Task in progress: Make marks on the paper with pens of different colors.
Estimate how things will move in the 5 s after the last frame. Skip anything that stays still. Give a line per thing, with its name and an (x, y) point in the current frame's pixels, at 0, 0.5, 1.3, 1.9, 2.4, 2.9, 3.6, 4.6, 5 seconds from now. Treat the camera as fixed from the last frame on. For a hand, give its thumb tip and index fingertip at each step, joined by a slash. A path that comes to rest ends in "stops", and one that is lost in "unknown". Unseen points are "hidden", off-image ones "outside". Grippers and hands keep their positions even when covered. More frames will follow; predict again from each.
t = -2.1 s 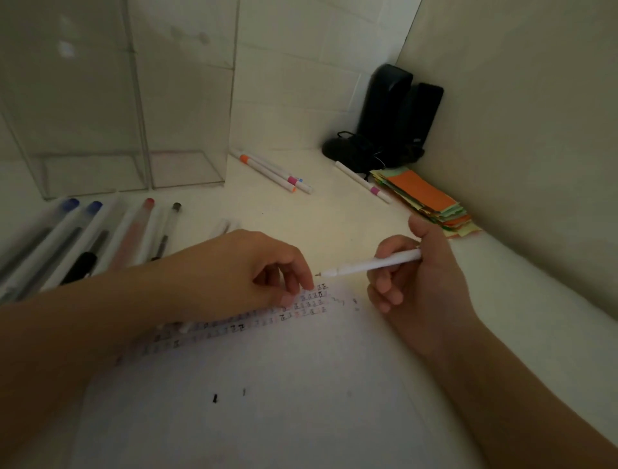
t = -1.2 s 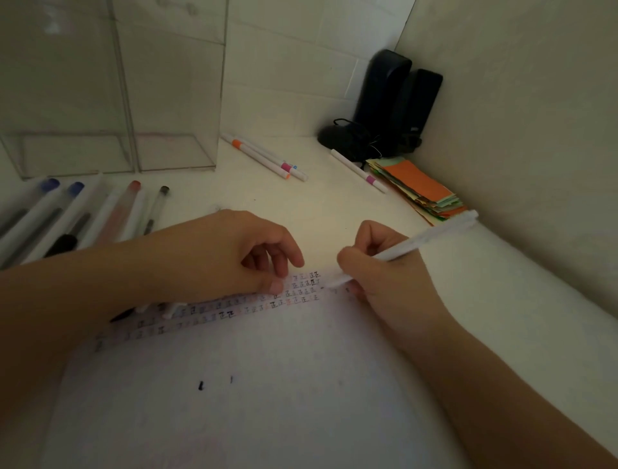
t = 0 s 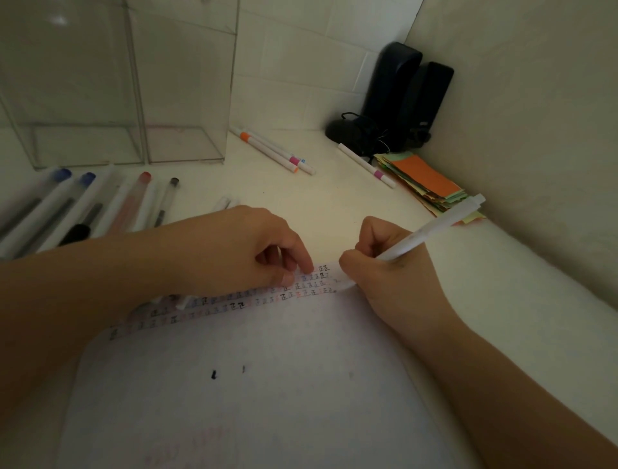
white retractable pen with blue label: (409, 243) (381, 268) (266, 261) (183, 211) stops
white marker with purple band: (367, 165) (367, 165) (367, 165) (367, 165) (367, 165) (367, 165) (345, 175) (396, 310) (520, 263)
white marker with orange band: (265, 150) (265, 150) (265, 150) (265, 150) (291, 169) (317, 247) (352, 270) (333, 295) (317, 316)
white marker with pink band: (281, 154) (281, 154) (281, 154) (281, 154) (300, 168) (325, 239) (349, 263) (314, 276) (314, 276)
white retractable pen with blue label: (285, 152) (285, 152) (285, 152) (285, 152) (304, 166) (322, 233) (334, 248) stops
sheet of paper with pen marks: (256, 372) (256, 372) (256, 372) (256, 372) (256, 372) (256, 372) (290, 342) (300, 449) (300, 449)
left hand: (303, 278)/(324, 275) (358, 279)/(369, 248) (292, 321)/(286, 285) (283, 198)/(288, 200) (279, 151)/(288, 149) (310, 242)/(330, 217) (312, 326)/(363, 276) (323, 322)/(312, 328) (276, 279)/(276, 270)
right hand: (338, 257)/(369, 267) (338, 224)/(351, 234) (342, 228)/(332, 197) (341, 228)/(331, 217) (343, 226)/(336, 214) (383, 204)/(375, 189) (373, 177)/(362, 175) (333, 289)/(311, 322) (445, 229)/(431, 253)

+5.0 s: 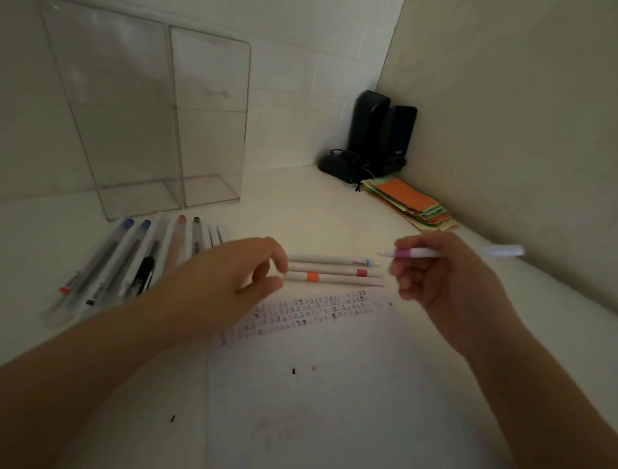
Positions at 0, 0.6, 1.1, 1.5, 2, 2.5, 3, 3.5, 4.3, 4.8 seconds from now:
white marker with purple band: (452, 252) (290, 302) (302, 306) (297, 309) (337, 286) (346, 276) (349, 275) (351, 266) outside hidden
left hand: (294, 280)/(293, 274) (263, 298)/(256, 307) (261, 302)/(260, 308) (263, 304)/(262, 308) (260, 266)/(293, 253) (283, 279)/(306, 261) (301, 281)/(295, 277) (325, 310)/(309, 334) outside outside
right hand: (406, 236)/(395, 252) (233, 319)/(253, 324) (250, 315)/(271, 326) (244, 320)/(270, 328) (288, 259)/(294, 282) (329, 236)/(305, 276) (334, 239)/(314, 279) (325, 234)/(334, 274) outside outside

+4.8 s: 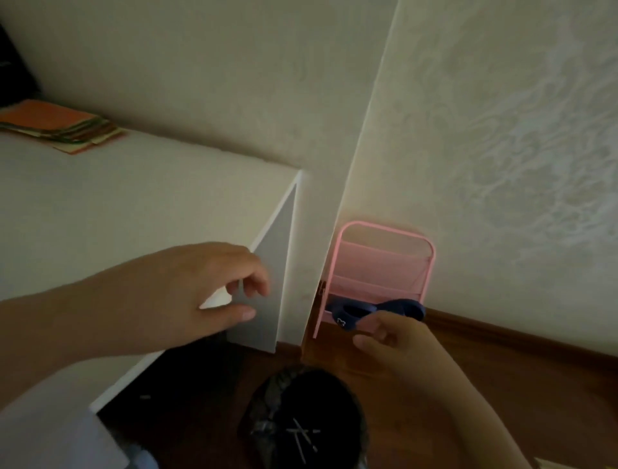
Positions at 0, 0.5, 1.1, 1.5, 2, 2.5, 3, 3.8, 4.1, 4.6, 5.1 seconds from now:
left hand: (263, 319)/(275, 309) outside outside outside outside outside outside outside outside outside outside
right hand: (354, 337)/(351, 325) outside outside outside outside outside outside outside outside outside outside

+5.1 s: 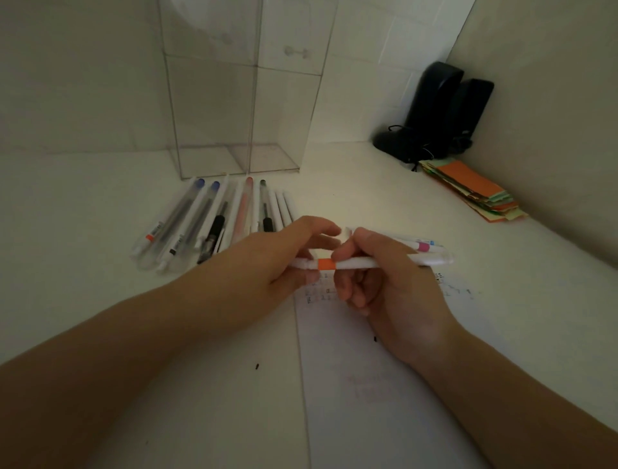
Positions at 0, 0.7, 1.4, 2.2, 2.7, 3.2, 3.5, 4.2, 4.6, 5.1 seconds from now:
white marker with orange band: (375, 262) (400, 243) outside hidden hidden hidden hidden hidden hidden hidden
white marker with pink band: (404, 245) (404, 245) (404, 245) (404, 245) (404, 245) (404, 245) (380, 245) (393, 270) (388, 268) (371, 278)
left hand: (326, 269)/(351, 237) (364, 276)/(336, 303) outside outside (497, 334)/(447, 298) (343, 307)/(364, 288) (338, 321)/(352, 295) (346, 282)/(326, 291) (304, 333)/(298, 283) (313, 341)/(306, 285)
right hand: (354, 229)/(337, 264) (367, 212)/(370, 254) outside outside (544, 339)/(530, 331) (395, 241)/(384, 223) (395, 244)/(372, 227) (354, 274)/(346, 278) (323, 260)/(343, 275) (314, 275)/(335, 289)

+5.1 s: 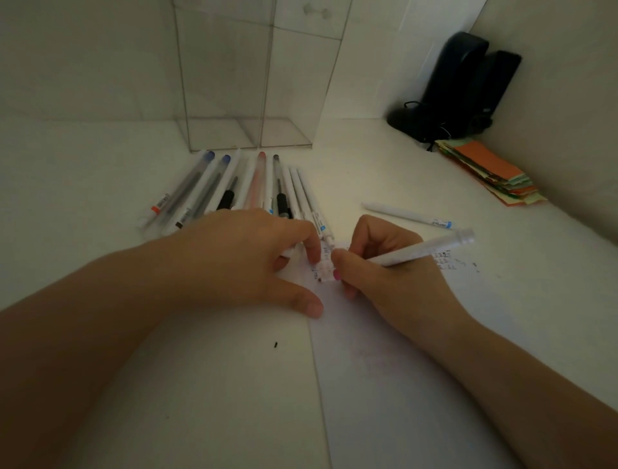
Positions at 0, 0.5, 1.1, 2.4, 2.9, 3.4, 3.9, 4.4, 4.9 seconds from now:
white marker with pink band: (398, 256) (402, 258) (426, 248) (435, 244) (487, 247) hidden hidden hidden hidden
left hand: (334, 320)/(323, 263) (331, 322)/(326, 264) (333, 304)/(332, 258) (371, 247)/(342, 266) (401, 309)/(403, 296) outside unknown
right hand: (332, 254)/(354, 269) (329, 259)/(356, 270) (344, 241)/(373, 249) (398, 206)/(407, 248) (422, 224)/(427, 256) unknown

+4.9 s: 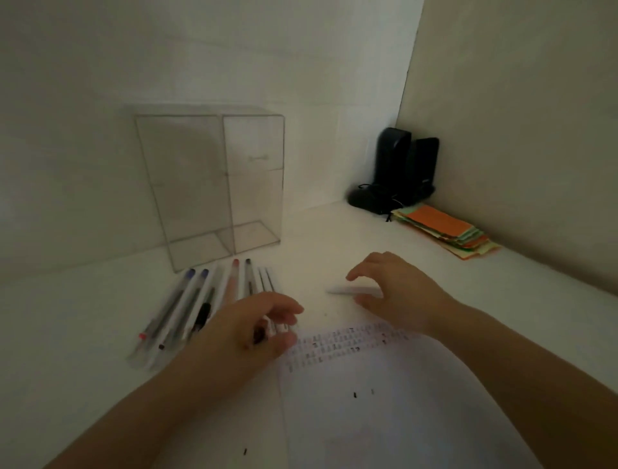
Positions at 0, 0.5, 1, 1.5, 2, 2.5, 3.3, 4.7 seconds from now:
white retractable pen with blue label: (359, 291) (353, 309) (340, 342) (382, 317) (384, 330) (375, 331) (381, 335) (309, 322)
left hand: (299, 333)/(309, 318) (309, 376)/(328, 321) (346, 436)/(357, 355) (321, 396)/(322, 334) (308, 420)/(306, 345) (306, 413)/(303, 346) (306, 414)/(305, 347) (328, 412)/(334, 336)
right hand: (352, 290)/(342, 273) (339, 288)/(323, 272) (337, 315)/(319, 298) (342, 309)/(324, 287) (303, 350)/(321, 359) (297, 353)/(316, 364) (299, 360)/(323, 366) (312, 327)/(290, 309)

